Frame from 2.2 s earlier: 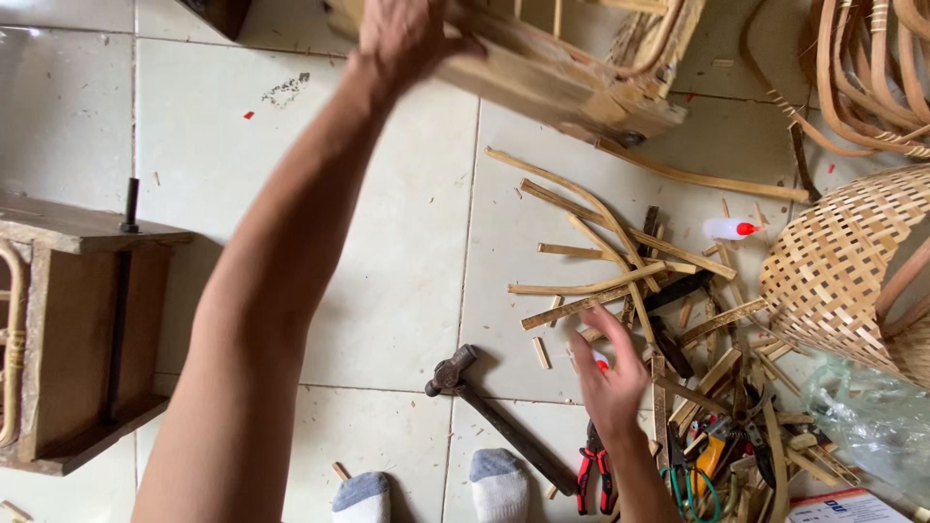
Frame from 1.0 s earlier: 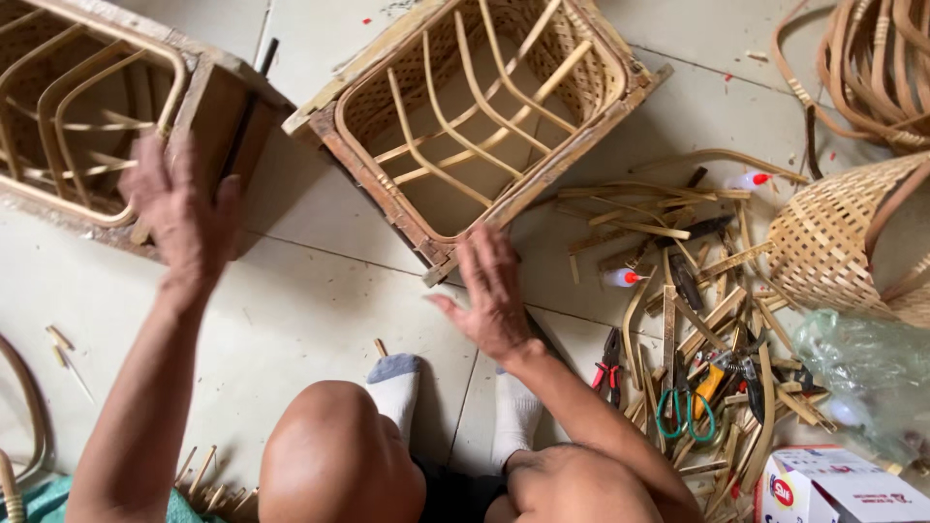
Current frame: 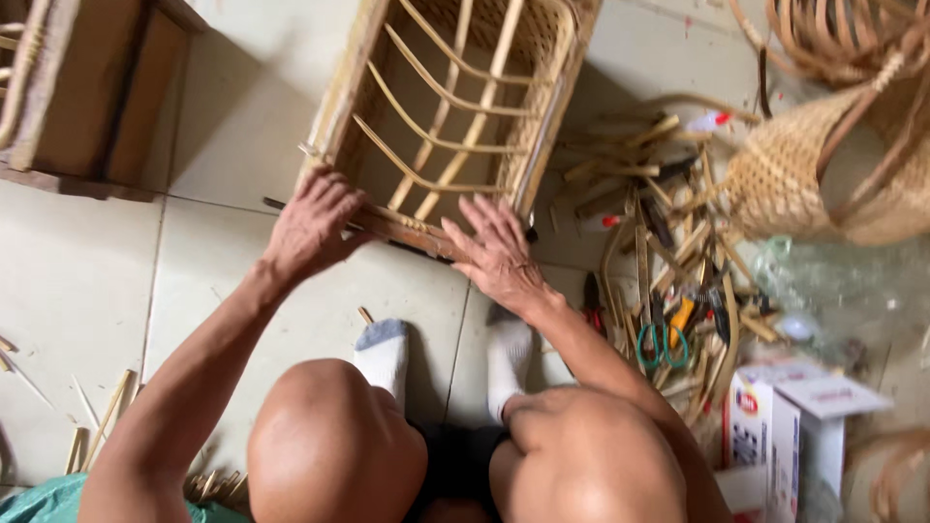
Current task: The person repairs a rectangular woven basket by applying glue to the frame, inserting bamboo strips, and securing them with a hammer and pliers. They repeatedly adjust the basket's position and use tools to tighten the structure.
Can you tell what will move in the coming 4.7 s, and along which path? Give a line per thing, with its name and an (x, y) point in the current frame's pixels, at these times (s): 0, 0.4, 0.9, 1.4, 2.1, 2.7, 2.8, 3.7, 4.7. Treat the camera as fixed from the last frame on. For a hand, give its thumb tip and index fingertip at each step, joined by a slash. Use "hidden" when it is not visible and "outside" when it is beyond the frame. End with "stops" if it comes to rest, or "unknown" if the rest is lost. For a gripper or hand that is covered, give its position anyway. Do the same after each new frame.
rectangular woven basket in wooden frame: (450, 102) (401, 127) (404, 148) (399, 138) (408, 111) (406, 109) (402, 109) (393, 108) (395, 139)
hammer with dark handle: (532, 235) (526, 256) (574, 283) (551, 209) (565, 64) (533, 56) (520, 55) (366, 86) (397, 287)
left hand: (382, 239)/(367, 192) (384, 260)/(358, 235) (338, 266)/(378, 236) (346, 257)/(357, 224) (317, 153)/(299, 124) (309, 131)/(296, 111) (307, 126)/(293, 105) (286, 159)/(281, 135) (237, 234)/(279, 211)
right hand: (460, 265)/(454, 218) (514, 282)/(536, 262) (565, 295)/(558, 297) (541, 193)/(540, 208) (540, 7)/(537, 31) outside outside (314, 48)/(326, 59) (384, 294)/(367, 256)

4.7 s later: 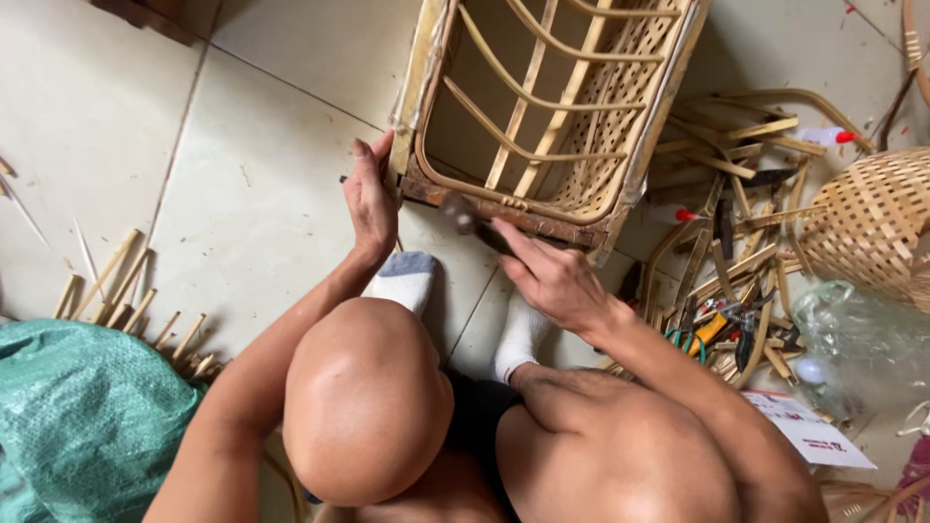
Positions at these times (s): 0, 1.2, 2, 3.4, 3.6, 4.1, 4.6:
rectangular woven basket in wooden frame: (552, 94) (608, 115) (582, 107) (565, 67) (560, 69) (553, 85) (551, 86)
hammer with dark handle: (516, 254) (681, 296) (587, 303) stops
red and black pliers: (628, 286) hidden (634, 295) (521, 82) (514, 78) (519, 128) (491, 140)
left hand: (359, 147)/(393, 131) (485, 205)/(492, 168) (446, 117)/(434, 82) (450, 70)/(444, 43) (450, 64)/(443, 37) (425, 137)/(414, 99) (428, 133)/(417, 103)
right hand: (504, 259)/(500, 215) (657, 298)/(654, 297) (640, 288)/(650, 278) (546, 125)/(530, 108) (549, 116)/(539, 110) (539, 170)/(532, 158) (523, 182)/(530, 186)

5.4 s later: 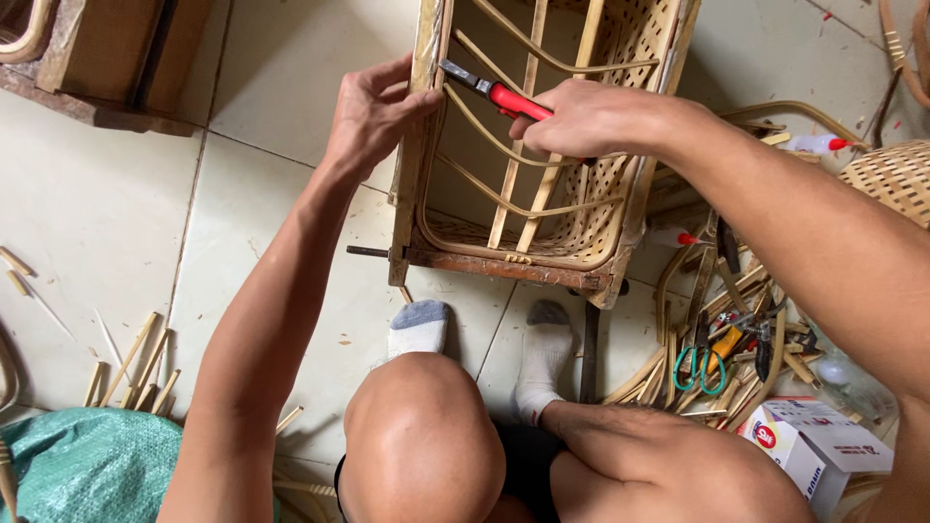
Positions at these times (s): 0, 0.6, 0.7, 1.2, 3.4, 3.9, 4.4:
rectangular woven basket in wooden frame: (541, 116) (551, 103) (544, 104) (543, 108) hidden (558, 118) (568, 102)
red and black pliers: (506, 97) (522, 83) (559, 32) outside (713, 10) (682, 278) (775, 180)
left hand: (439, 95)/(421, 49) (424, 73)/(409, 38) (422, 31)/(404, 1) outside unknown
right hand: (544, 146)/(521, 132) (564, 127)/(553, 122) (578, 101)/(557, 91) (555, 37)/(532, 29) (684, 56)/(649, 58) (608, 301)/(638, 287) (704, 213)/(724, 200)

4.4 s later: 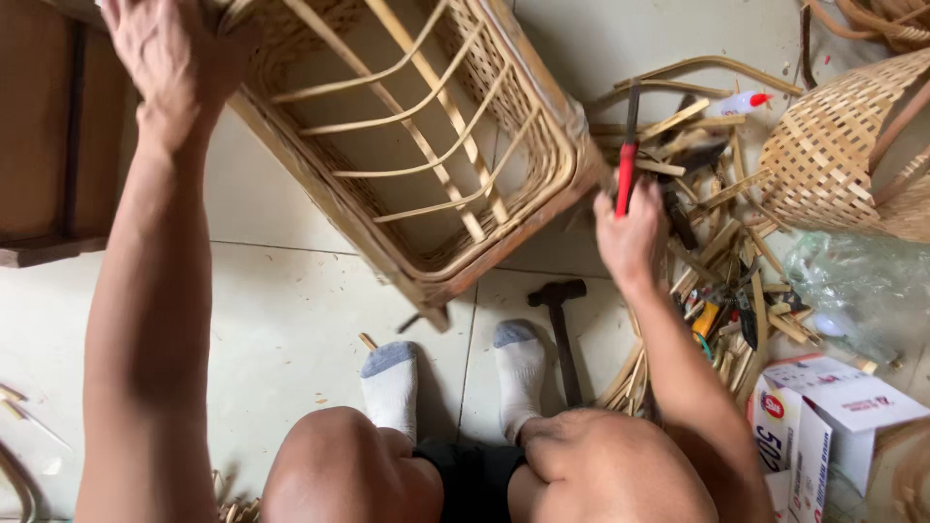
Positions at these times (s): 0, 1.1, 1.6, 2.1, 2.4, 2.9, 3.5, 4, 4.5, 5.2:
rectangular woven basket in wooden frame: (407, 131) (356, 166) (346, 171) (333, 176) (323, 181) (336, 196) (333, 194) (337, 198) (334, 187) (313, 175)
hammer with dark handle: (562, 337) (562, 337) (562, 337) (562, 337) (562, 337) (545, 324) (571, 244) (584, 270) (582, 260) (465, 114)
red and black pliers: (626, 163) (322, 144) (313, 131) (432, 190) (627, 325) (591, 318) stops
left hand: (256, 30)/(216, 19) outside/(248, 13) unknown
right hand: (601, 200)/(618, 183) (307, 186)/(318, 172) (306, 168)/(311, 169) (443, 236)/(439, 231) (612, 335)/(627, 347) (536, 322)/(556, 312) (565, 214)/(561, 220) (568, 233)/(560, 239) (567, 222)/(565, 236) (440, 73)/(438, 72)

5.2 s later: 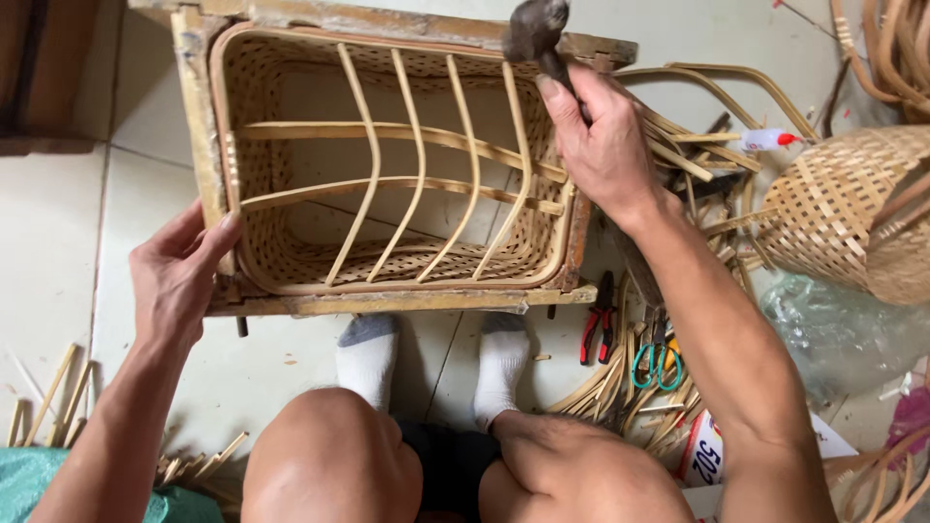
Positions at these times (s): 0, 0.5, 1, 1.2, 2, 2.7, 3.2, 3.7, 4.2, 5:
rectangular woven basket in wooden frame: (400, 160) (381, 170) (372, 187) (371, 184) (402, 197) (403, 189) (407, 182) (415, 178) (395, 167) (384, 160)
hammer with dark handle: (581, 131) (496, 123) (327, 124) (258, 176) (562, 375) (557, 374) (555, 350) (543, 345) stops
small glue bottle with red cap: (629, 244) (629, 244) (629, 244) (629, 244) (629, 244) (629, 244) (629, 244) (647, 253) (401, 119) (314, 52)
left hand: (233, 226)/(215, 195) (229, 224)/(225, 197) (187, 225)/(213, 209) (72, 245)/(161, 212) (330, 310)/(349, 288) (325, 317)/(360, 296) (349, 310)/(344, 265) (309, 308)/(268, 262) (236, 133)/(151, 74) (233, 124)/(156, 76)
right hand: (557, 81)/(545, 76) (450, 76)/(447, 78) (224, 68)/(231, 65) (208, 176)/(207, 164) (582, 416)/(580, 401) (546, 380)/(558, 351) (549, 354)/(562, 343) (629, 241)/(642, 237) (406, 152)/(417, 96) (347, 77)/(338, 30)

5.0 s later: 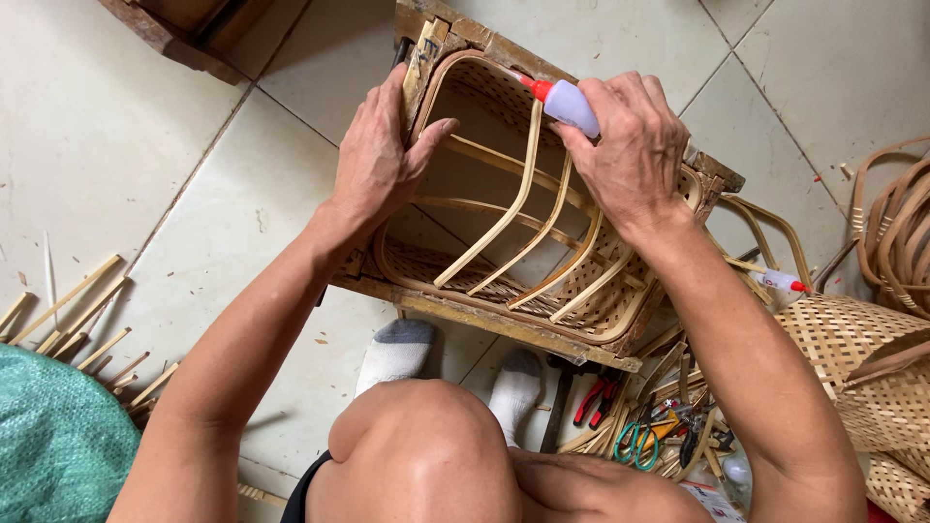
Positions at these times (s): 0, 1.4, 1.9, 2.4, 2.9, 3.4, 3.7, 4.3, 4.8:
small glue bottle with red cap: (567, 106) (663, 322) (653, 331) stops
small glue bottle with red cap: (779, 280) (779, 280) (779, 280) (768, 266) (662, 185) (563, 106) (558, 98) (574, 105) (601, 122)
right hand: (558, 129)/(579, 95) (643, 316)/(660, 310) (662, 344)/(670, 328) (753, 252)/(758, 259) (647, 204)/(668, 175) (553, 130)/(573, 95) (550, 119)/(568, 88) (572, 120)/(589, 95) (592, 136)/(610, 110)

